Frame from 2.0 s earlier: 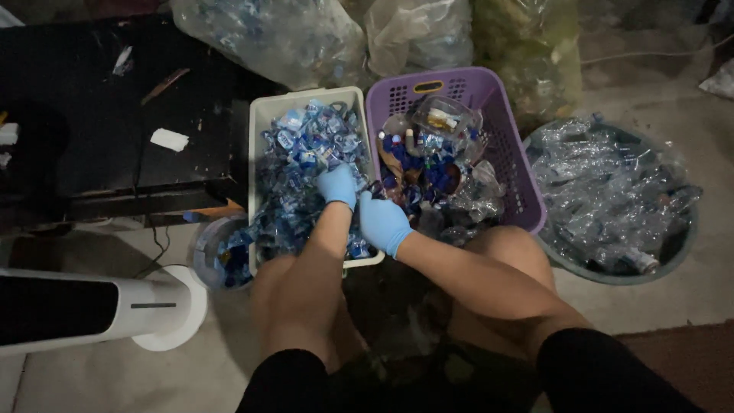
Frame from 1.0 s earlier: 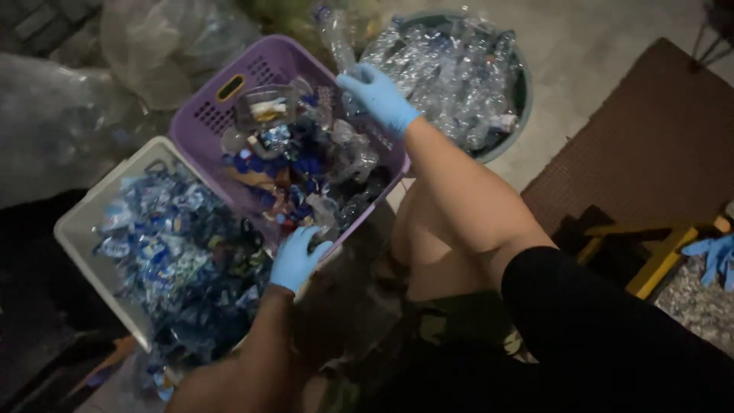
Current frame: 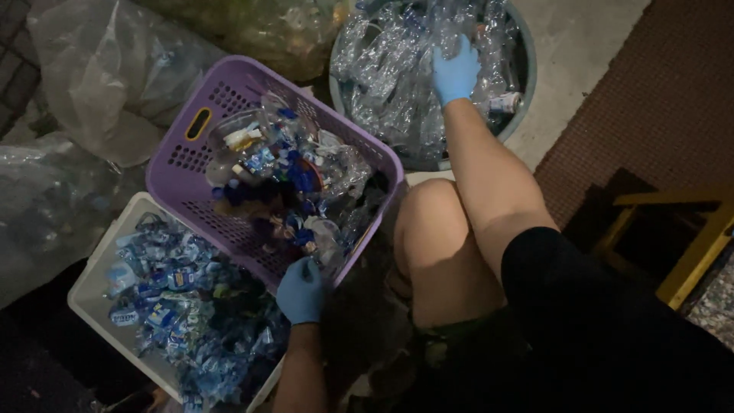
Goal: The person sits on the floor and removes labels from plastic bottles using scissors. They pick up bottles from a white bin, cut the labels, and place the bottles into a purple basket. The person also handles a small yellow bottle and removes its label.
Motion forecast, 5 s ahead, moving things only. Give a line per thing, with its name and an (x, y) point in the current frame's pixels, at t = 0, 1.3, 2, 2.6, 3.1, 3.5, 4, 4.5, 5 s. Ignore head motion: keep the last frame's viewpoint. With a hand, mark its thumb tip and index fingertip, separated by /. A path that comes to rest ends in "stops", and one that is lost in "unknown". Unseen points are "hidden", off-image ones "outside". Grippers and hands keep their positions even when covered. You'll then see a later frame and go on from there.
clear water bottle with blue neck ring: (263, 159) (263, 159) (266, 154) (237, 199) (195, 268) (155, 285) (179, 287) (212, 288) (226, 306)
blue bottle label: (260, 159) (260, 159) (265, 153) (241, 194) (201, 254) (165, 264) (186, 258) (212, 263) (227, 288)
left hand: (310, 266)/(311, 260) (300, 259)/(301, 267) (302, 260)/(302, 271) (297, 258)/(294, 253) (192, 288)/(184, 280) (149, 320)/(119, 318) (174, 350)/(149, 336) (181, 357)/(172, 328) (252, 319)/(243, 304)
right hand: (437, 47)/(465, 34) (283, 186)/(289, 172) (275, 170)/(282, 164) (247, 193)/(272, 182) (230, 240)/(239, 235) (199, 228)/(204, 222) (177, 208)/(205, 203) (203, 205)/(215, 208) (203, 239)/(207, 240)

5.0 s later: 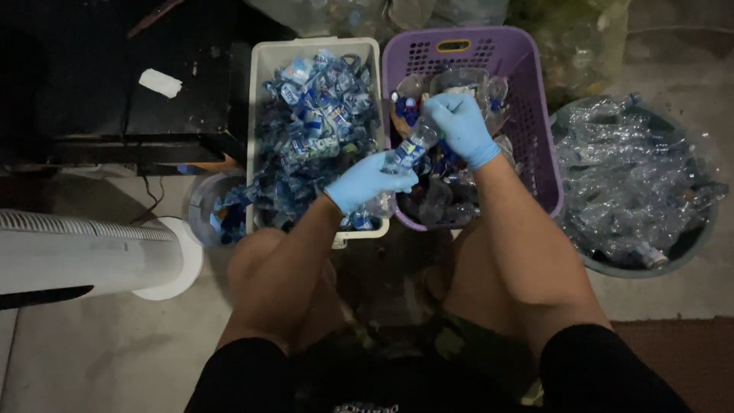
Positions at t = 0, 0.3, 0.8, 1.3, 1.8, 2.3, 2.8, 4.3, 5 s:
clear water bottle with blue neck ring: (404, 159) (406, 165) (402, 158) (399, 155) (373, 134) (314, 106) (310, 101) (318, 102) (325, 107)
blue bottle label: (409, 151) (410, 158) (406, 149) (401, 154) (370, 124) (310, 101) (306, 99) (318, 98) (323, 102)
left hand: (414, 184)/(415, 170) (419, 191)/(416, 179) (417, 180)/(413, 172) (416, 160)/(412, 148) (386, 131)/(380, 129) (325, 103)/(311, 91) (316, 103)/(304, 95) (334, 101)/(330, 93) (334, 108)/(336, 104)
right hand: (425, 109)/(422, 112) (427, 110)/(433, 118) (406, 106)/(413, 115) (390, 128)/(385, 121) (406, 107)/(390, 97) (386, 180)/(379, 174) (410, 171)/(405, 164) (373, 167)/(363, 167) (371, 170)/(365, 165)

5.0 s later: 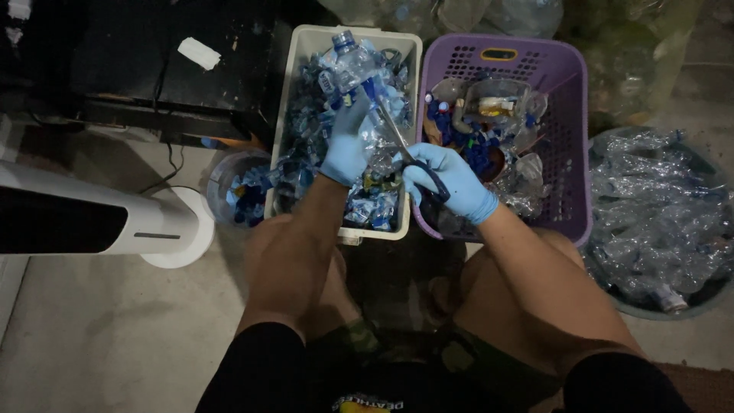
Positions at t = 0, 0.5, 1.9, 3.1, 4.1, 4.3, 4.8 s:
clear water bottle with blue neck ring: (361, 98) (356, 97) (347, 98) (419, 124) (416, 127) (417, 127) (405, 127)
blue bottle label: (360, 92) (356, 90) (343, 90) (414, 116) (403, 118) (402, 117) (396, 124)
dark-handled scissors: (408, 159) (406, 162) (404, 179) hidden hidden hidden hidden
left hand: (371, 100)/(374, 96) (368, 94)/(370, 91) (354, 96)/(334, 83) (420, 132)/(393, 91) (384, 108)/(382, 95) (402, 118)/(404, 103) (397, 120)/(395, 118)
right hand: (403, 169)/(397, 163) (400, 173)/(394, 163) (414, 174)/(418, 172) (422, 112)/(425, 109) (426, 114)/(434, 93) (423, 112)/(430, 93) (408, 130)/(412, 114)

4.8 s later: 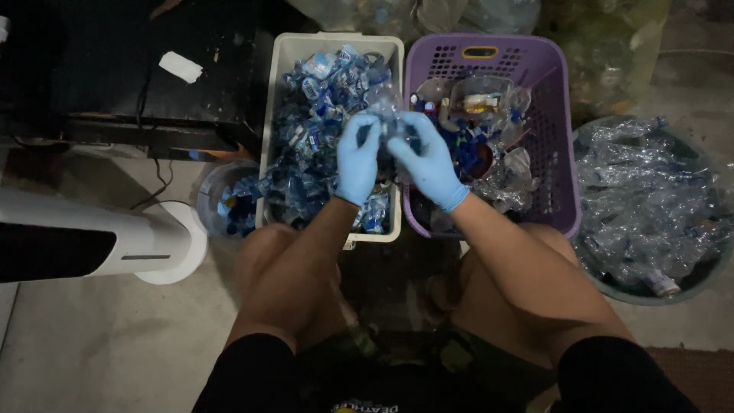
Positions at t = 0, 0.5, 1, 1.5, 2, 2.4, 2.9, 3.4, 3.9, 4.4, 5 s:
clear water bottle with blue neck ring: (389, 128) (398, 124) (383, 124) (416, 101) (392, 125) (376, 142) (372, 144) (365, 142) (377, 156) (365, 153) (370, 144)
blue bottle label: (380, 126) (372, 118) (369, 126) (343, 127) hidden hidden hidden hidden hidden hidden hidden
left hand: (381, 123)/(379, 120) (369, 115)/(366, 100) (374, 120)/(369, 107) (338, 136)/(351, 126) (356, 95)/(358, 77) (383, 122)/(360, 112) (385, 132)/(368, 120) (372, 126)/(358, 123) (372, 115)/(379, 102) (366, 137)/(361, 136) (364, 121)/(353, 123)
right hand: (392, 132)/(394, 115) (409, 121)/(418, 97) (375, 149)/(387, 108) (407, 131)/(427, 99) (388, 160)/(383, 136) (366, 200)/(369, 173) (367, 188)/(369, 172) (382, 174)/(382, 160) (369, 184)/(366, 177) (375, 187)/(379, 174) (381, 182)/(382, 177)

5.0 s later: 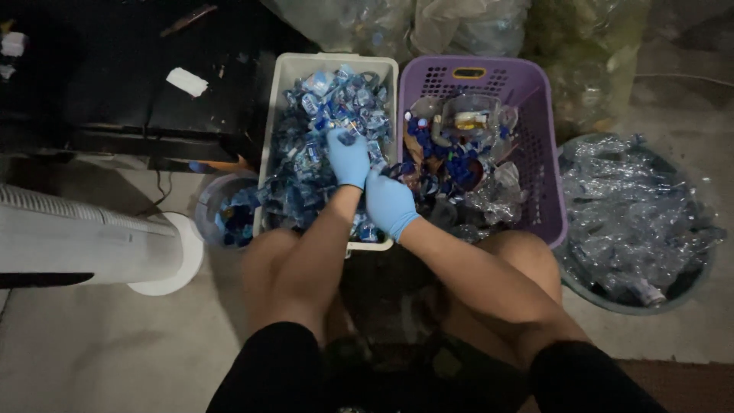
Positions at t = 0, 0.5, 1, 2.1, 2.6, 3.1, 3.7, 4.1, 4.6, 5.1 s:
clear water bottle with blue neck ring: (364, 156) (368, 165) (358, 162) (583, 115) (712, 189) (692, 230) (695, 183) hidden hidden hidden
left hand: (358, 135)/(347, 137) (369, 118)/(371, 112) (358, 142)/(356, 144) (439, 247)/(444, 226) (433, 227)/(435, 224) (449, 218)/(441, 225) (455, 219)/(450, 224) (445, 221)/(433, 227) stops
right hand: (374, 192)/(375, 186) (370, 192)/(360, 171) (370, 192)/(372, 183) (582, 139)/(585, 130) (690, 190)/(695, 196) (679, 227)/(687, 232) (697, 177)/(711, 169) (549, 153)/(548, 146) (475, 218)/(470, 208) (466, 222)/(471, 222)

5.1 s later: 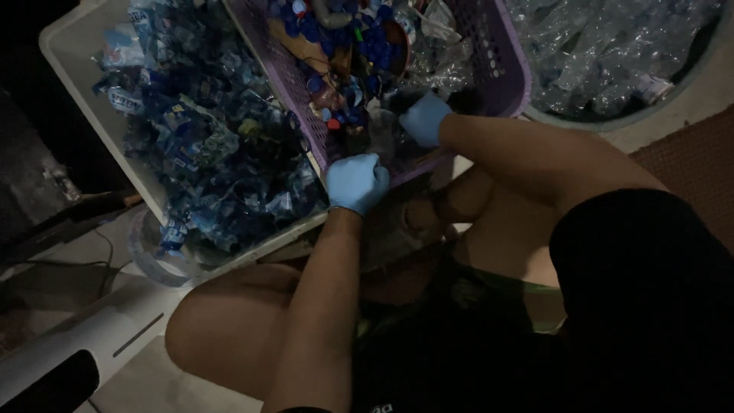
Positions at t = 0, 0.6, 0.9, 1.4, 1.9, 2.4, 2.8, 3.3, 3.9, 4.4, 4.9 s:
clear unlabeled plastic bottle: (401, 111) (393, 100) (396, 74) (303, 146) (266, 166) (282, 135) (255, 124) outside outside hidden hidden
left hand: (379, 167)/(371, 175) (371, 165)/(367, 176) (370, 164)/(367, 171) (252, 105)/(250, 70) (238, 110)/(236, 111) (267, 99)/(263, 100) (214, 93)/(238, 105) (362, 158)/(357, 143) (376, 161)/(369, 149) (374, 156)/(375, 156) (376, 153)/(368, 161)
right hand: (410, 128)/(416, 125) (395, 119)/(404, 96) (367, 61)/(381, 57) (276, 149)/(261, 130) (279, 200)/(301, 209) (300, 172)/(296, 156) (294, 161)/(301, 147) outside outside outside outside

